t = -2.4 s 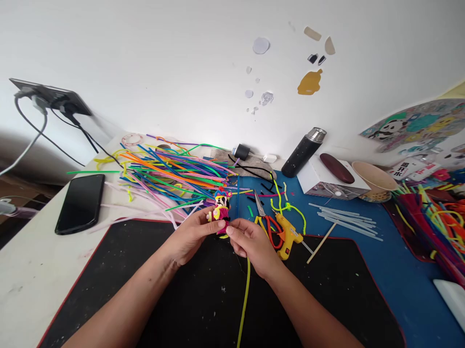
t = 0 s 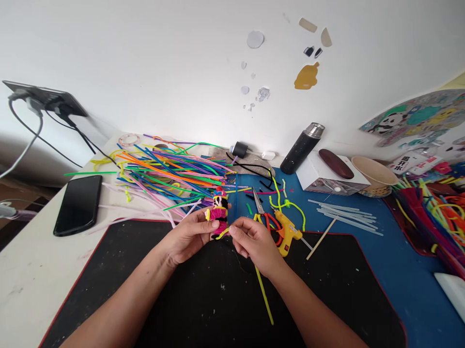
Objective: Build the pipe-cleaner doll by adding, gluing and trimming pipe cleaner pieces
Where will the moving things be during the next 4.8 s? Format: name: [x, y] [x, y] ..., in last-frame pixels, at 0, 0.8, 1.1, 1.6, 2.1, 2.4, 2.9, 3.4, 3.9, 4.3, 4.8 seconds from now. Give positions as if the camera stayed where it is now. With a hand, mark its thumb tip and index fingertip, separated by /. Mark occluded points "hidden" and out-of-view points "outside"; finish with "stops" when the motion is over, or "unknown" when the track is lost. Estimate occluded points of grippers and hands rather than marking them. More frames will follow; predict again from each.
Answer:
long yellow pipe cleaner: [256, 269] [250, 269] [247, 270] [249, 269] [255, 273] [253, 273] [254, 272] [255, 273] [258, 275] [256, 285] [250, 281]
yellow hot glue gun: [288, 230] [288, 230] [288, 230] [288, 230] [288, 230] [288, 230] [286, 229] [287, 230] [295, 225] [246, 206] [235, 205]
left hand: [221, 222]/[227, 208] [220, 226]/[228, 207] [220, 226]/[227, 208] [218, 223]/[222, 212] [216, 218]/[217, 206] [215, 220]/[218, 208] [214, 220]/[217, 206] [215, 219]/[218, 206] [217, 226]/[228, 207] [221, 230]/[229, 213] [217, 227]/[225, 210]
right hand: [229, 225]/[231, 236] [227, 228]/[227, 241] [228, 228]/[225, 243] [229, 226]/[225, 240] [227, 240]/[217, 243] [232, 239]/[224, 240] [278, 236]/[281, 232] [277, 246]/[281, 244] [295, 241]/[298, 242] [244, 226]/[248, 225] [245, 218]/[239, 225]

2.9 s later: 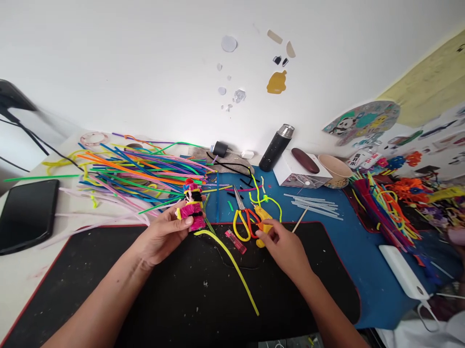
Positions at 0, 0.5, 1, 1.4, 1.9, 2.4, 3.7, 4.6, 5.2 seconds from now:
pink and yellow pipe-cleaner doll: [192, 207] [192, 207] [198, 212] [200, 215] [195, 213] [196, 216] [195, 220] [183, 204] [183, 205]
long yellow pipe cleaner: [235, 263] [235, 264] [238, 265] [236, 274] [230, 271] [231, 276] [234, 280] [227, 262] [229, 261]
yellow hot glue gun: [264, 221] [265, 223] [271, 216] [225, 202] [214, 201] [218, 200] [221, 205] [249, 224] [241, 232]
left hand: [194, 218]/[197, 205] [194, 216]/[197, 204] [197, 223]/[208, 205] [201, 226]/[209, 210] [197, 224]/[205, 207] [197, 229]/[203, 210] [195, 235]/[209, 204] [183, 214]/[195, 196] [186, 217]/[196, 197]
right hand: [258, 229]/[261, 225] [257, 238]/[261, 236] [271, 230]/[274, 232] [224, 221]/[228, 220] [224, 213]/[219, 221] [218, 213]/[224, 219] [221, 218]/[211, 220] [248, 230]/[230, 230] [235, 240]/[242, 268]

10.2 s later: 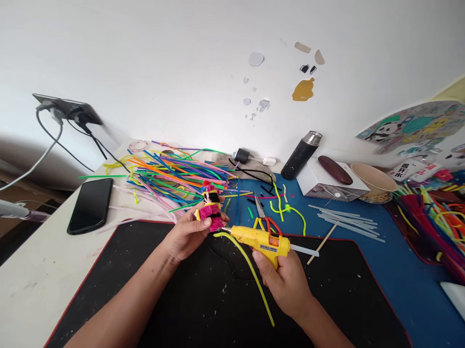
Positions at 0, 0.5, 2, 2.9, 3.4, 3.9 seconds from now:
right hand: [255, 250]/[266, 278] [254, 251]/[264, 277] [251, 255]/[257, 275] [251, 253]/[247, 256] stops

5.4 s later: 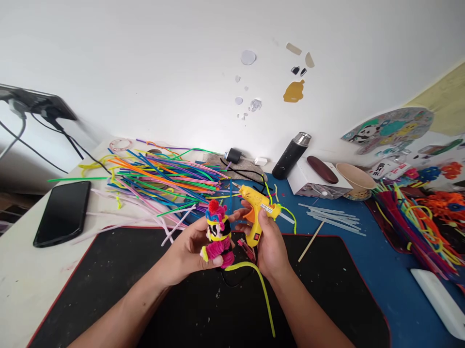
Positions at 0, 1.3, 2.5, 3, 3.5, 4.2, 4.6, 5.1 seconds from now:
pink and yellow pipe-cleaner doll: [218, 240] [197, 203] [202, 206] [202, 206] [201, 205] [201, 206] [199, 207] [198, 208]
long yellow pipe cleaner: [262, 282] [241, 257] [243, 265] [243, 265] [244, 264] [247, 262] stops
yellow hot glue gun: [257, 210] [262, 232] [249, 239] [250, 238] [251, 238] stops
left hand: [226, 262]/[231, 226] [202, 210]/[205, 201] [208, 214]/[208, 205] [208, 214]/[208, 204] [206, 213]/[207, 203] [207, 215]/[209, 204] [205, 215]/[210, 206] [202, 217]/[209, 203]
right hand: [260, 206]/[244, 205] [260, 230]/[256, 257] [239, 246]/[250, 269] [240, 245]/[248, 266] [242, 244]/[246, 263] [243, 243]/[252, 269] stops

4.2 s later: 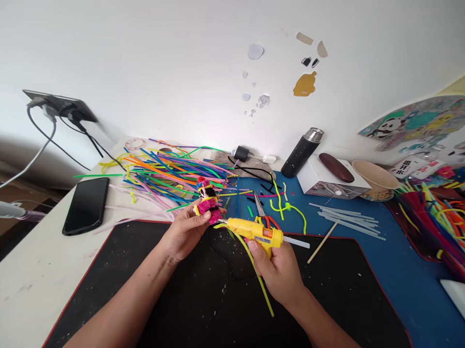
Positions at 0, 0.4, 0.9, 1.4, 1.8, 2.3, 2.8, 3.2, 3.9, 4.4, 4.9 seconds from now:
pink and yellow pipe-cleaner doll: [207, 202] [205, 204] [204, 205] [202, 204] [201, 205] [201, 205] [201, 206] [189, 197] [201, 203] [210, 204] [217, 210]
long yellow pipe cleaner: [252, 260] [253, 259] [253, 259] [251, 258] [251, 258] [251, 258] [250, 257] [242, 241] [250, 245] [254, 251] [231, 233]
yellow hot glue gun: [259, 235] [260, 235] [261, 235] [261, 235] [261, 235] [260, 236] [260, 237] [278, 226] [289, 233] stops
left hand: [213, 211]/[215, 201] [211, 212]/[216, 203] [208, 213]/[215, 200] [204, 215]/[214, 200] [203, 218]/[212, 205] [203, 219]/[212, 201] [202, 219]/[212, 202] [193, 205]/[196, 192] [205, 214]/[212, 201] [214, 212]/[216, 202] [221, 220]/[221, 210]
right hand: [248, 241]/[258, 267] [251, 240]/[256, 263] [251, 241]/[258, 265] [251, 240]/[255, 264] [251, 241]/[254, 266] [250, 242]/[257, 269] [250, 242]/[254, 267] [277, 221]/[262, 234] [291, 224]/[282, 238] [286, 244]/[288, 262] [238, 235]/[235, 237]

